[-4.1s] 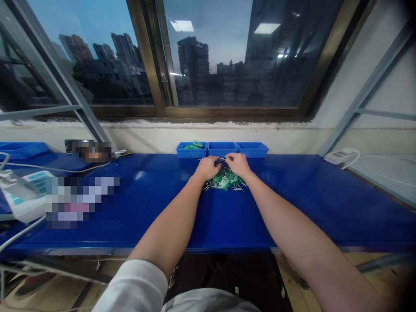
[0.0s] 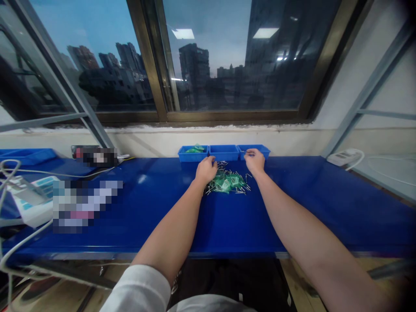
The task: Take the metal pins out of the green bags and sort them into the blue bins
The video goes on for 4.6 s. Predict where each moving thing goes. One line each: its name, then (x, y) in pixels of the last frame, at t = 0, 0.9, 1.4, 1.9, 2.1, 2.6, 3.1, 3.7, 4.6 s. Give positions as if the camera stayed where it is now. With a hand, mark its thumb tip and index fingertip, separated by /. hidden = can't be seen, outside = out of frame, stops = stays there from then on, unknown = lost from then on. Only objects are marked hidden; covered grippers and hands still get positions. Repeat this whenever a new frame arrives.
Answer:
pile of metal pins and green bags: (227, 181) (227, 181) (227, 181) (218, 177) (221, 173) (225, 172) stops
left hand: (215, 162)/(216, 158) (223, 166)/(217, 164) (219, 163)/(211, 159) (217, 191)/(208, 168) (226, 186)/(219, 162) (226, 168)/(220, 162) (215, 161)/(209, 165) (224, 165)/(221, 160) (220, 160)/(216, 155)
right hand: (246, 156)/(246, 151) (236, 153)/(232, 158) (234, 158)/(235, 164) (223, 181)/(230, 165) (220, 168)/(226, 163) (223, 168)/(228, 159) (224, 165)/(228, 155) (228, 157)/(232, 154) (228, 160)/(229, 153)

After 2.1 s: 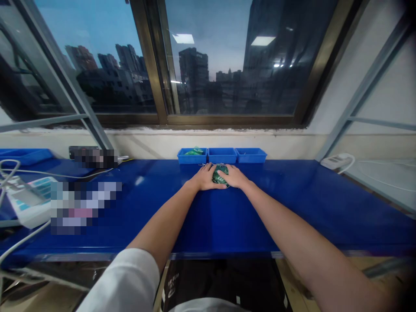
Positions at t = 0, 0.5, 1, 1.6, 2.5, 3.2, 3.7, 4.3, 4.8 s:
small green bag: hidden hidden hidden (225, 164) (222, 161) (216, 159) (205, 155) (192, 151) hidden
left hand: (224, 188)/(217, 165) (225, 171)/(218, 165) (214, 163)/(207, 167) (222, 167)/(220, 162) (218, 162)/(215, 157) (215, 161)/(212, 161) unknown
right hand: (219, 171)/(224, 166) (222, 171)/(226, 162) (223, 168)/(226, 158) (226, 160)/(230, 157) (226, 163)/(227, 156) (228, 162)/(225, 160) (227, 164)/(225, 164) (231, 167)/(233, 165) (225, 169)/(228, 166)

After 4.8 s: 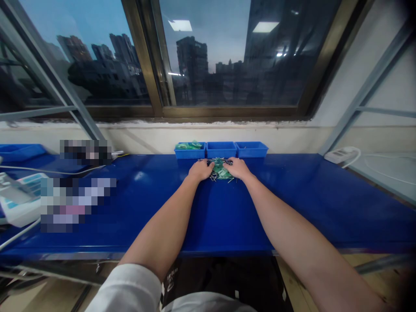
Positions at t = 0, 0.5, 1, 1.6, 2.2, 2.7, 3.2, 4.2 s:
small green bag: hidden hidden hidden (218, 159) (222, 161) (216, 154) (191, 143) (190, 145)
left hand: (214, 163)/(208, 162) (219, 164)/(209, 161) (219, 164)/(216, 167) (213, 151)/(215, 152) (207, 164)/(213, 150) (211, 154)/(208, 147) (194, 147)/(187, 140) (209, 162)/(208, 160)
right hand: (224, 164)/(227, 160) (223, 164)/(224, 161) (222, 162)/(223, 161) (222, 160)/(221, 158) (231, 159)/(226, 157) (225, 157)/(225, 152) (225, 160)/(224, 156) (226, 162)/(229, 159)

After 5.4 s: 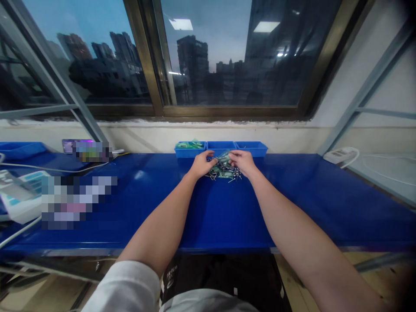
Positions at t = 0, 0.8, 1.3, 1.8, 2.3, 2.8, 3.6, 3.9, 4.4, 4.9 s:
small green bag: (224, 160) (202, 147) (189, 139) (195, 143) hidden hidden hidden hidden hidden hidden
right hand: (228, 155)/(227, 153) (225, 155)/(225, 155) (225, 156)/(225, 158) (231, 157)/(229, 156) (225, 164)/(226, 159) (222, 167)/(222, 167) (222, 168)/(223, 171) (223, 160)/(223, 162) (222, 159)/(223, 161) (222, 157)/(225, 157)

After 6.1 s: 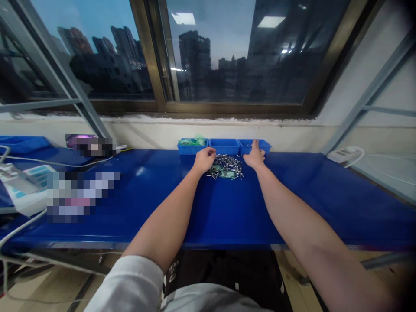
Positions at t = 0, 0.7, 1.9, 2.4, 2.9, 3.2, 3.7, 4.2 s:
metal pin: hidden hidden hidden (225, 156) (234, 146) hidden hidden hidden
left hand: (214, 154)/(216, 152) (215, 156)/(215, 153) (215, 161)/(212, 159) (220, 158)/(222, 158) (219, 155)/(217, 149) (215, 156)/(213, 149) (215, 160)/(212, 153) (216, 160)/(213, 155)
right hand: (244, 156)/(252, 139) (246, 153)/(249, 144) (231, 160)/(231, 163) (226, 154)/(226, 156) (234, 151)/(233, 146) (243, 150)/(249, 142) (242, 155)/(242, 153) (242, 163)/(247, 161)

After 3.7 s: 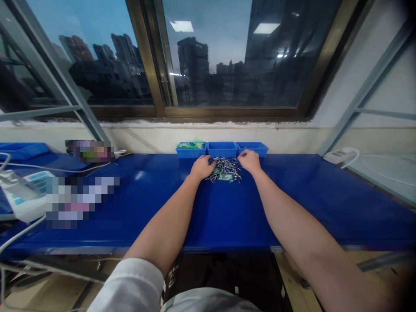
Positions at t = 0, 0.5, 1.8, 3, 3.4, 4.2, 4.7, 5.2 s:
blue plastic bin: (222, 149) (222, 149) (222, 149) (222, 149) (222, 149) (222, 149) (221, 148) (224, 141)
left hand: (214, 163)/(211, 156) (214, 163)/(212, 158) (222, 162)/(221, 165) (215, 161)/(213, 157) (214, 162)/(212, 158) (213, 160)/(214, 155) (211, 154)/(214, 152) (211, 152)/(214, 152)
right hand: (240, 158)/(240, 156) (241, 166)/(245, 164) (225, 157)/(228, 158) (240, 154)/(240, 147) (232, 162)/(233, 147) (232, 162)/(232, 149) (231, 160)/(231, 149) (236, 153)/(236, 145)

